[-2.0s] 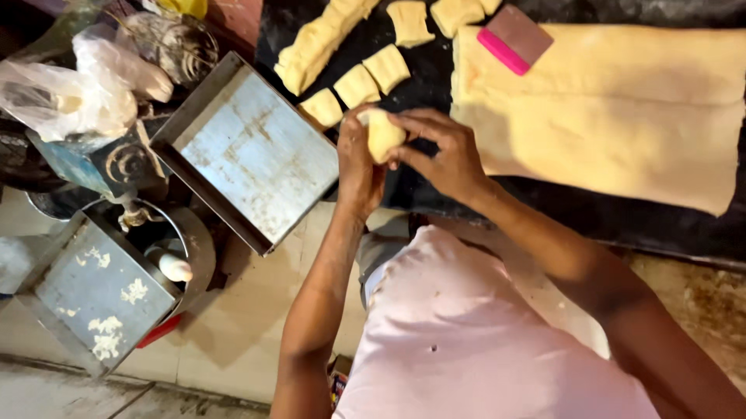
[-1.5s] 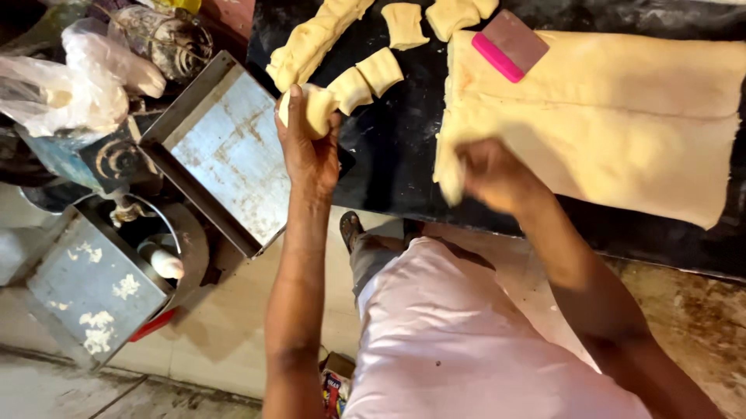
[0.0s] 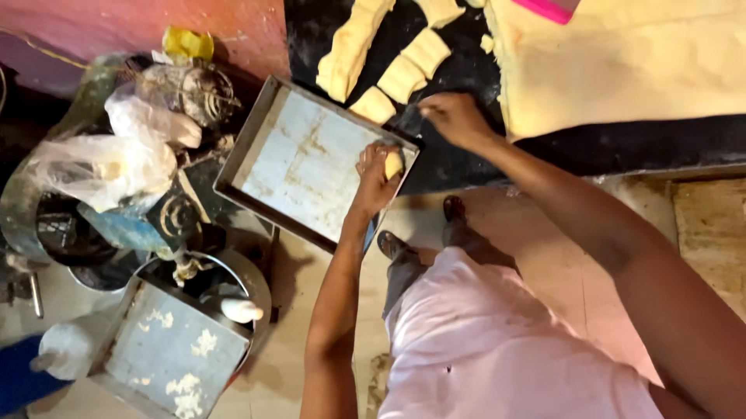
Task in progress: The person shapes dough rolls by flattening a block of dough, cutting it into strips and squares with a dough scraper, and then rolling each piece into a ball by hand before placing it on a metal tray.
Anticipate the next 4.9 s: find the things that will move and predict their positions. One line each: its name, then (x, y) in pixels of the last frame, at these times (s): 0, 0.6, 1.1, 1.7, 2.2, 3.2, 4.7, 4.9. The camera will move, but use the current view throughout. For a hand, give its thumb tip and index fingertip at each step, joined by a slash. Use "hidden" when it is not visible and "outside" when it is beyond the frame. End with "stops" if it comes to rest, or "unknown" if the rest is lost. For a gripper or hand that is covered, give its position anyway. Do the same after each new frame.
yellow dough ball: (393, 164) hidden hidden hidden (384, 150) stops
yellow dough piece: (373, 106) (408, 86) (423, 108) (396, 122) (336, 144) outside (475, 54) (474, 50)
yellow dough piece: (439, 10) (439, 10) (439, 10) (439, 10) (439, 10) outside outside outside
left hand: (400, 171)/(395, 143) (380, 126)/(386, 117) (423, 98)/(413, 84) (396, 134)/(390, 124) (337, 145)/(336, 124) outside (489, 72)/(463, 38) (473, 64)/(468, 32)
right hand: (420, 106)/(420, 101) (426, 105)/(430, 86) (462, 75)/(461, 69) (427, 110)/(408, 85) (455, 20)/(453, 17) outside (485, 48)/(467, 37) (498, 49)/(485, 36)

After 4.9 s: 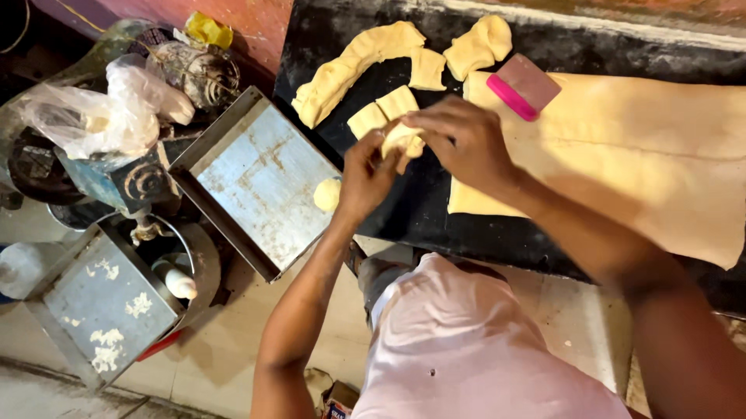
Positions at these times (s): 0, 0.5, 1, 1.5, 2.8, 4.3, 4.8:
yellow dough piece: (402, 141) (418, 136) (392, 160) (395, 166) (320, 204) (331, 205) hidden
yellow dough piece: (367, 121) (367, 121) (367, 121) (367, 121) (367, 121) (359, 124) (358, 145)
left hand: (401, 152)/(401, 124) (415, 153)/(419, 117) (344, 126)/(393, 124) (335, 150)/(381, 109) (276, 181)/(316, 166) (345, 213)/(321, 183) (368, 157)/(361, 131)
right hand: (414, 149)/(406, 135) (434, 161)/(427, 149) (411, 189)/(412, 159) (373, 179)/(382, 154) (313, 208)/(319, 184) (370, 147)/(366, 130) (371, 137)/(358, 126)

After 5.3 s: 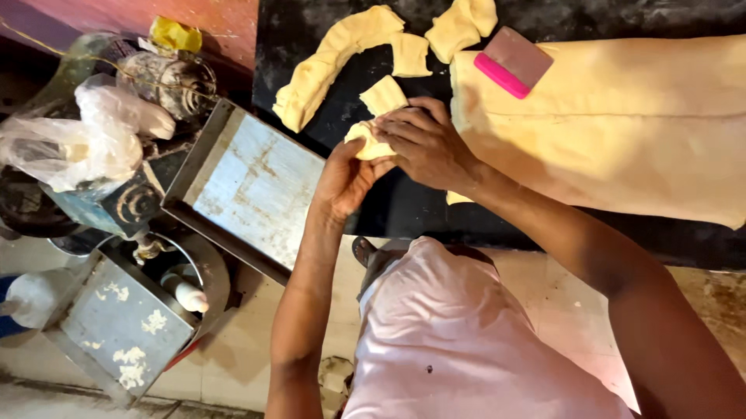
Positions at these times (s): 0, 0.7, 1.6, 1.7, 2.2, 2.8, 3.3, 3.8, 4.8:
yellow dough piece: (369, 140) (373, 159) (347, 163) (347, 163) (415, 130) (416, 148) (397, 145) (405, 138) (320, 220)
yellow dough piece: (410, 55) (403, 53) (422, 102) stops
left hand: (363, 139)/(379, 130) (376, 162)/(359, 153) (350, 163)/(340, 146) (354, 158)/(343, 140) (410, 143)/(414, 116) (408, 155)/(420, 122) (402, 154)/(390, 117) (359, 150)/(375, 121) (242, 194)/(293, 149)
right hand: (392, 152)/(378, 130) (398, 54)/(403, 32) (394, 56)/(396, 53) (397, 61)/(398, 59) (433, 124)/(430, 96) (437, 156)/(428, 157) (424, 176)/(414, 165) (420, 168)/(408, 133) (286, 255)/(283, 219)

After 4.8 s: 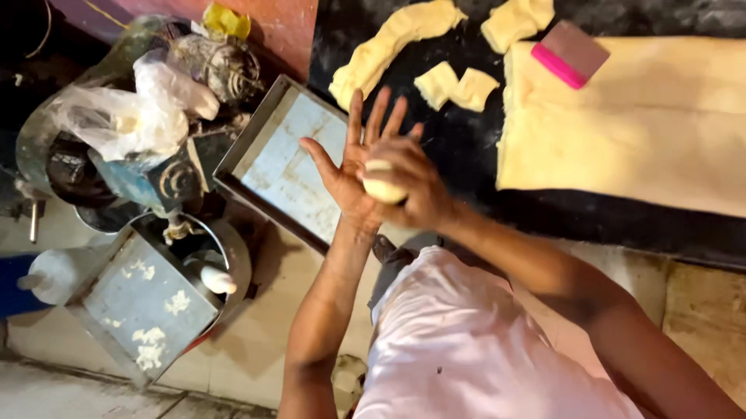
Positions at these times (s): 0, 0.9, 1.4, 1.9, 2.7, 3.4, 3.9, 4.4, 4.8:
yellow dough piece: (384, 183) (457, 151) (451, 138) (354, 197) (355, 211) (358, 213) (373, 172) (381, 144) (412, 143)
left hand: (316, 148)/(370, 107) (321, 150)/(319, 131) (328, 166)/(339, 153) (303, 160)/(361, 122) (357, 228)/(347, 193) (367, 210)/(349, 181) (367, 167)/(366, 152) (374, 134)/(374, 129) (361, 136)/(397, 118)
right hand: (363, 206)/(361, 170) (469, 135)/(483, 121) (426, 147)/(441, 127) (328, 172)/(334, 150) (367, 180)/(364, 170) (395, 160)/(390, 145) (384, 178)/(371, 159) (477, 162)/(468, 150) (400, 160)/(407, 121)

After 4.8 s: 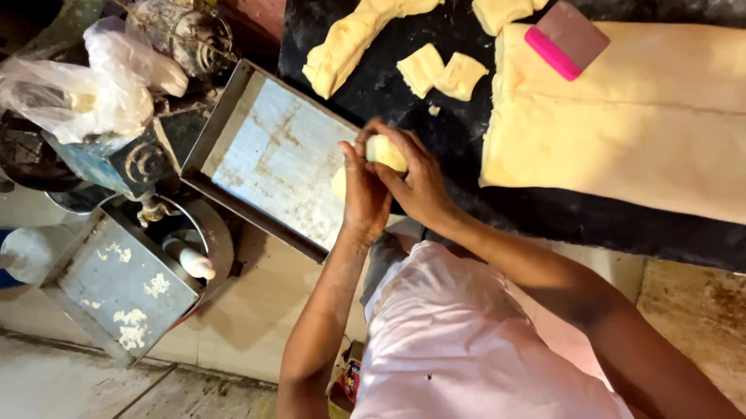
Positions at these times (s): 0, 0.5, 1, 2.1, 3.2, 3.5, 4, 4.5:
yellow dough piece: (386, 152) (322, 207) (335, 207) stops
yellow dough piece: (462, 76) (462, 76) (462, 76) (385, 129) (448, 137) (426, 134) (410, 136) (424, 129)
left hand: (331, 142)/(372, 119) (280, 193)/(271, 171) (344, 222)/(324, 176) (392, 128)/(380, 102) (448, 129)/(461, 113) (431, 140)/(431, 102) (418, 133)/(426, 114) (445, 152)/(425, 105)
right hand: (374, 169)/(382, 126) (313, 197)/(310, 180) (409, 149)/(417, 149) (434, 108)/(428, 100) (472, 129)/(462, 119) (458, 130)/(442, 105) (448, 147)/(435, 123) (463, 134)/(437, 106)

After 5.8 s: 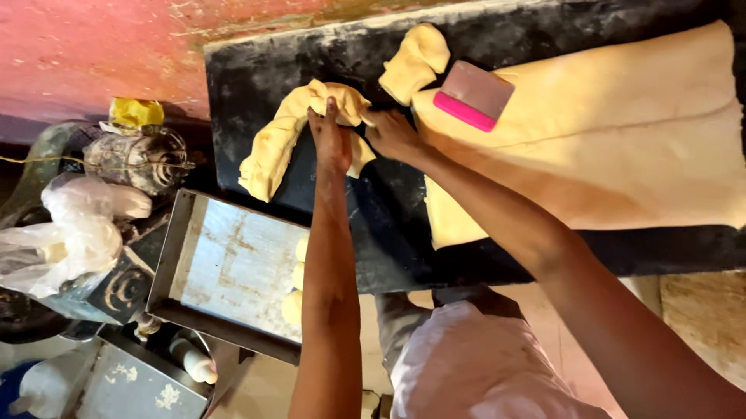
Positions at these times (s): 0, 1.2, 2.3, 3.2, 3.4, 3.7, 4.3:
yellow dough piece: (336, 102) (301, 262) (354, 229) (366, 250) (360, 277) (384, 206) (374, 217)
left hand: (331, 104)/(311, 110) (291, 280)/(279, 243) (350, 244)/(357, 212) (313, 244)/(340, 180) (281, 261)/(318, 205) (264, 243)/(239, 226) (188, 369)/(156, 372)
right hand: (371, 131)/(361, 114) (320, 287)/(302, 291) (363, 265)/(349, 260) (329, 237)/(350, 203) (334, 290)/(339, 264) (360, 214)/(368, 174) (322, 165)/(319, 133)

